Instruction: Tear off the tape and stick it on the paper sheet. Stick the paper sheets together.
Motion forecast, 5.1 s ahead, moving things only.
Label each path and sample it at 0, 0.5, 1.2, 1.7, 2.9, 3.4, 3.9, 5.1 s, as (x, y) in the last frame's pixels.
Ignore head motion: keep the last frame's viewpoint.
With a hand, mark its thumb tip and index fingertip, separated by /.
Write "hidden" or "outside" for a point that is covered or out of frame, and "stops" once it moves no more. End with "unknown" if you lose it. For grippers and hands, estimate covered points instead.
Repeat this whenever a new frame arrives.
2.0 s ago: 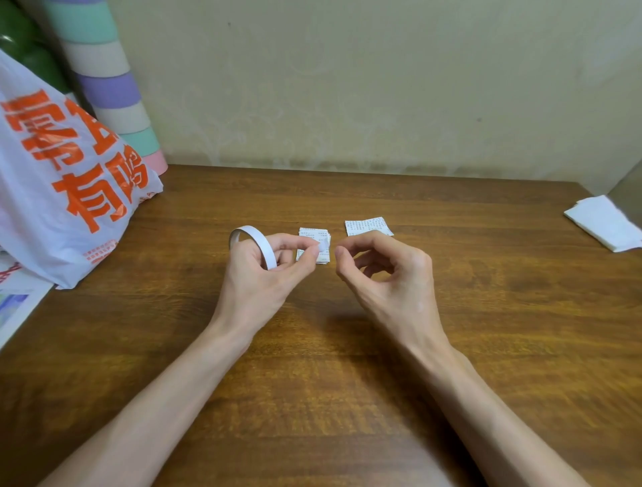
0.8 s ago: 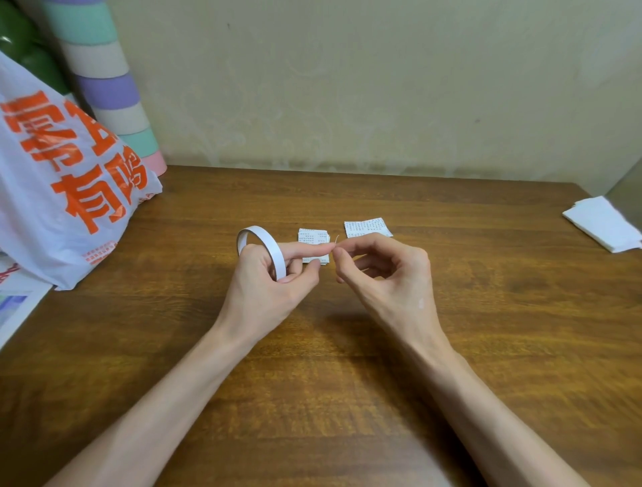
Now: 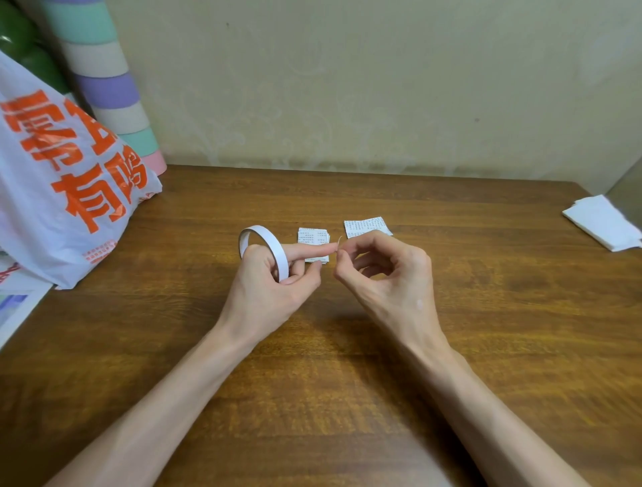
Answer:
white tape roll: (264, 253) (261, 252) (261, 254) (260, 256) (241, 251) (232, 251) (242, 252) (260, 254)
printed paper slip: (313, 246) (313, 246) (313, 246) (313, 246) (312, 246) (311, 260) (334, 283) (327, 289)
small piece of double-sided tape: (339, 243) (335, 239) (329, 242) (326, 242) (301, 230) (272, 200) (302, 227) (325, 253)
small strip of tape backing: hidden (339, 242) (339, 244) (385, 254) hidden hidden hidden hidden
left hand: (317, 261)/(338, 243) (317, 253)/(333, 242) (312, 257)/(328, 245) (308, 261)/(323, 246) (288, 248)/(300, 234) (297, 234)/(269, 197) (301, 248)/(299, 228) (306, 259)/(321, 254)
right hand: (342, 259)/(342, 259) (345, 251)/(350, 254) (351, 247)/(354, 252) (398, 256)/(388, 247) (314, 251)/(321, 237) (312, 262)/(314, 228) (340, 270)/(339, 278) (332, 255)/(329, 255)

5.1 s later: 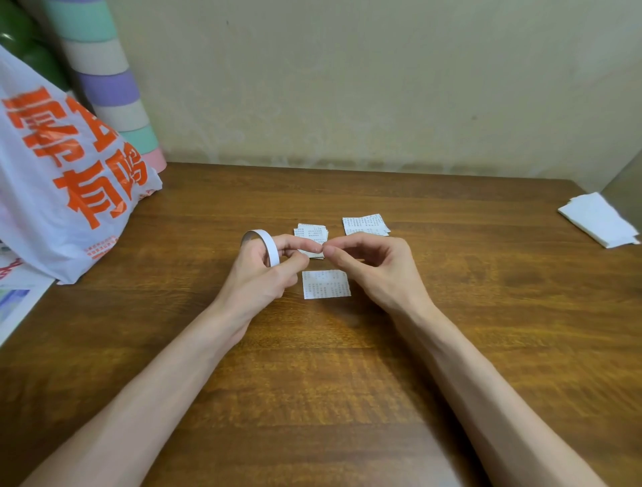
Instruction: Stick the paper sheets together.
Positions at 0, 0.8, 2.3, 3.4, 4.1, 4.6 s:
small piece of double-sided tape: (323, 248) (321, 245) (324, 282) stops
left hand: (305, 254)/(320, 249) (302, 250)/(316, 237) (320, 290)/(323, 279) (325, 288)/(324, 281) (323, 287)/(325, 279) (323, 286)/(328, 274)
right hand: (330, 250)/(327, 250) (327, 247)/(327, 247) (341, 271)/(329, 287) (341, 274)/(327, 286) (344, 275)/(331, 285) (346, 274)/(336, 284)

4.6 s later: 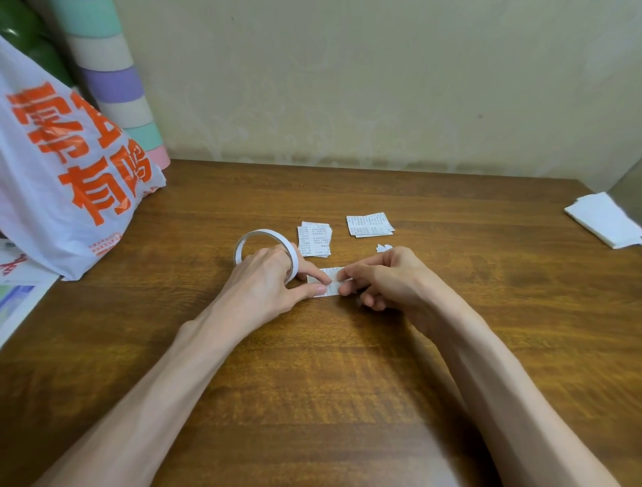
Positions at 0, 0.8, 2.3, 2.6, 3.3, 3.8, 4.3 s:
white tape roll: (267, 257) (265, 258) (260, 253) (260, 254) (258, 256) (241, 244) (236, 234)
printed paper slip: (315, 240) (315, 240) (315, 240) (315, 240) (315, 240) (315, 240) (310, 253)
small piece of double-sided tape: (332, 280) (330, 276) (321, 272) hidden hidden hidden hidden
left hand: (327, 285)/(332, 273) (327, 285)/(331, 276) (326, 286)/(323, 265) (325, 285)/(322, 265) (321, 291)/(323, 269) (301, 255)/(301, 253) (299, 234)/(293, 222)
right hand: (350, 273)/(340, 283) (337, 265)/(338, 270) (323, 266)/(339, 268) (329, 260)/(341, 260) (337, 251)/(342, 255) (312, 244)/(318, 230) (313, 247)/(316, 216)

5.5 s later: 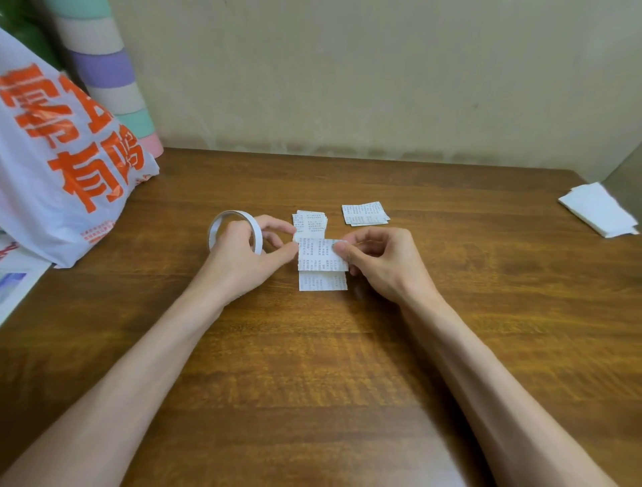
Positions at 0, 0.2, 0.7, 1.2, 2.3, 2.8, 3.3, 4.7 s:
white tape roll: (236, 234) (231, 233) (234, 236) (241, 240) (249, 243) (248, 243) (246, 242) (257, 238)
printed paper slip: (323, 255) (324, 264) (324, 269) (323, 272) (320, 275) (322, 277) (322, 277) (324, 243)
left hand: (298, 241)/(296, 229) (291, 244)/(294, 232) (296, 255)/(297, 240) (301, 270)/(301, 253) (316, 277)/(305, 265) (317, 278)/(304, 262) (314, 277)/(306, 252) (316, 235)/(319, 235)
right hand: (337, 241)/(341, 248) (336, 248)/(343, 248) (334, 252)/(341, 250) (333, 256)/(340, 253) (309, 260)/(332, 258) (336, 263)/(339, 255) (331, 265)/(335, 265) (330, 240)/(327, 240)

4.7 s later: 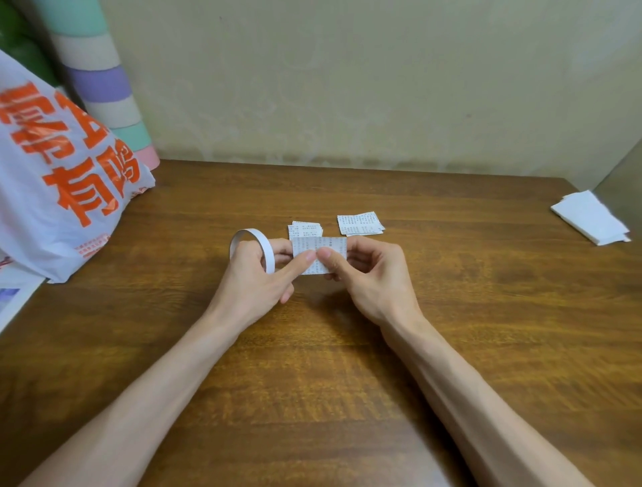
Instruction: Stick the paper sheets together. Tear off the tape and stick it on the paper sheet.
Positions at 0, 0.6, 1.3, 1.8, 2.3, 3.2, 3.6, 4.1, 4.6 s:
white tape roll: (252, 251) (256, 252) (252, 249) (249, 248) (250, 249) (294, 232) (299, 232) (297, 232) (288, 229)
printed paper slip: (319, 255) (319, 256) (317, 252) (312, 248) (316, 252) (355, 225) hidden hidden hidden
left hand: (311, 248)/(314, 247) (313, 251)/(317, 244) (312, 246)/(314, 243) (308, 248)/(310, 235) (309, 248)/(311, 245) (301, 239)/(314, 253) (311, 247)/(315, 269) (310, 243)/(315, 270) (303, 236)/(312, 257)
right hand: (325, 253)/(322, 252) (331, 244)/(325, 246) (322, 253)/(321, 252) (321, 255)/(321, 252) (327, 251)/(326, 256) (367, 222)/(363, 208) (326, 233)/(317, 218) (327, 241)/(321, 231) (319, 242)/(320, 229)

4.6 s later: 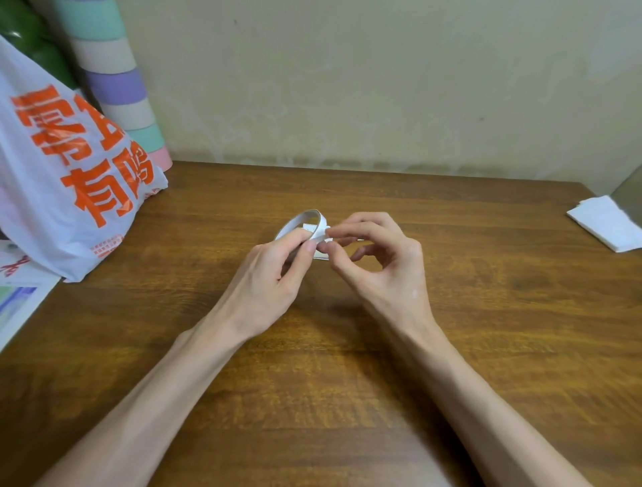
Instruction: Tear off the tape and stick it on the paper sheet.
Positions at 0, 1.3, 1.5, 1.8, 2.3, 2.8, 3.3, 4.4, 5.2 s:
white tape roll: (301, 233) (322, 240) (308, 289) (259, 240) (249, 241) (241, 238) (245, 238) stops
small piece of double-sided tape: hidden (342, 223) (319, 233) (331, 231) (316, 233) (320, 234) (317, 233) stops
left hand: (315, 240)/(324, 261) (320, 240)/(333, 272) (344, 275)/(353, 321) (319, 233)/(328, 241) (315, 232)/(314, 239) (314, 230)/(306, 237) (315, 231)/(312, 237) (315, 234)/(315, 234) (314, 236)/(316, 241)
right hand: (331, 246)/(332, 233) (344, 235)/(340, 229) (328, 246)/(322, 236) (339, 249)/(331, 234) (336, 264)/(319, 237) (330, 246)/(323, 237) (343, 263)/(318, 231) stops

